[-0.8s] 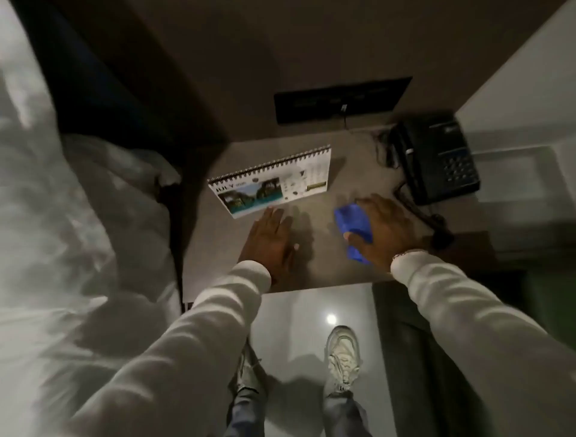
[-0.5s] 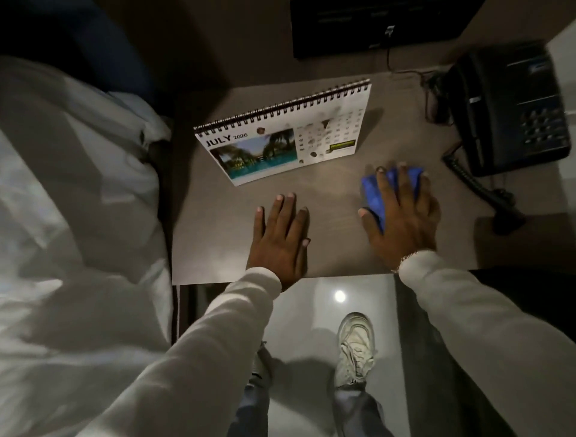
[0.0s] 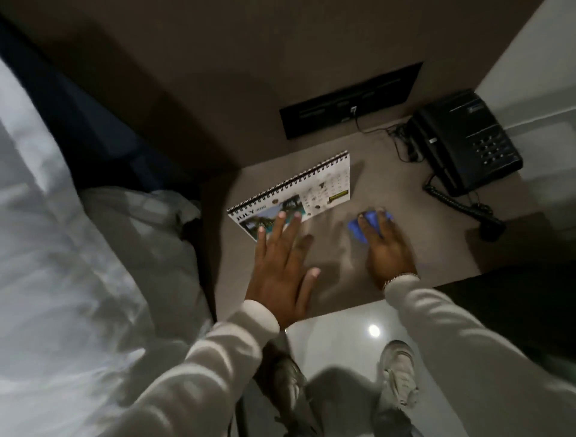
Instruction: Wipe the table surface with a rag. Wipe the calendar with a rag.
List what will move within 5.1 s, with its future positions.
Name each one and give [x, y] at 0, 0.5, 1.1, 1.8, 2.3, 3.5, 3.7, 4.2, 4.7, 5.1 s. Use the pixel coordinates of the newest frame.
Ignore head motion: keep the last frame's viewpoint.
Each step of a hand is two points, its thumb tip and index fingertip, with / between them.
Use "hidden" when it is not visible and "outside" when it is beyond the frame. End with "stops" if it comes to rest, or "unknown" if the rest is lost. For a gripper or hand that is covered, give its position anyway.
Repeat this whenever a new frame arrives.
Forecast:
blue rag: [368, 225] [305, 226] [298, 212] [292, 215] [315, 213] [321, 211] [324, 196] [320, 202] [290, 227] [304, 219]
left hand: [316, 268]/[312, 234] [271, 231]/[281, 173] [270, 238]/[285, 175] [270, 242]/[286, 178] [282, 238]/[304, 175] [283, 232]/[309, 173] stops
right hand: [377, 244]/[364, 215] [310, 240]/[314, 206] [292, 215]/[294, 191] [277, 218]/[290, 195] [309, 216]/[324, 192] [310, 215]/[326, 192] [318, 191]/[339, 171] [313, 204]/[332, 182] [284, 229]/[300, 209] [298, 222]/[314, 201]

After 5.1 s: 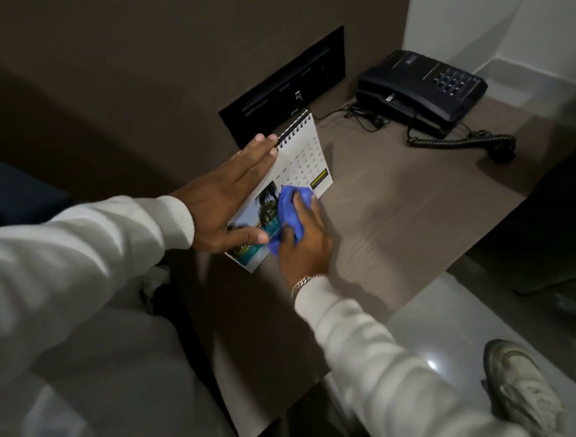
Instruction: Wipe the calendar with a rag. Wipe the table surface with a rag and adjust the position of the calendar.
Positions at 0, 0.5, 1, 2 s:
blue rag: [292, 212] [259, 292] [388, 162] [411, 194]
spiral-bound desk calendar: [278, 189] [281, 178] [270, 177] [246, 177]
left hand: [271, 233]/[273, 151] [267, 226]/[272, 150] [219, 185]/[173, 159] [138, 197]/[180, 198]
right hand: [288, 227]/[297, 195] [268, 286]/[243, 277] [411, 188]/[381, 164] [304, 136]/[295, 92]

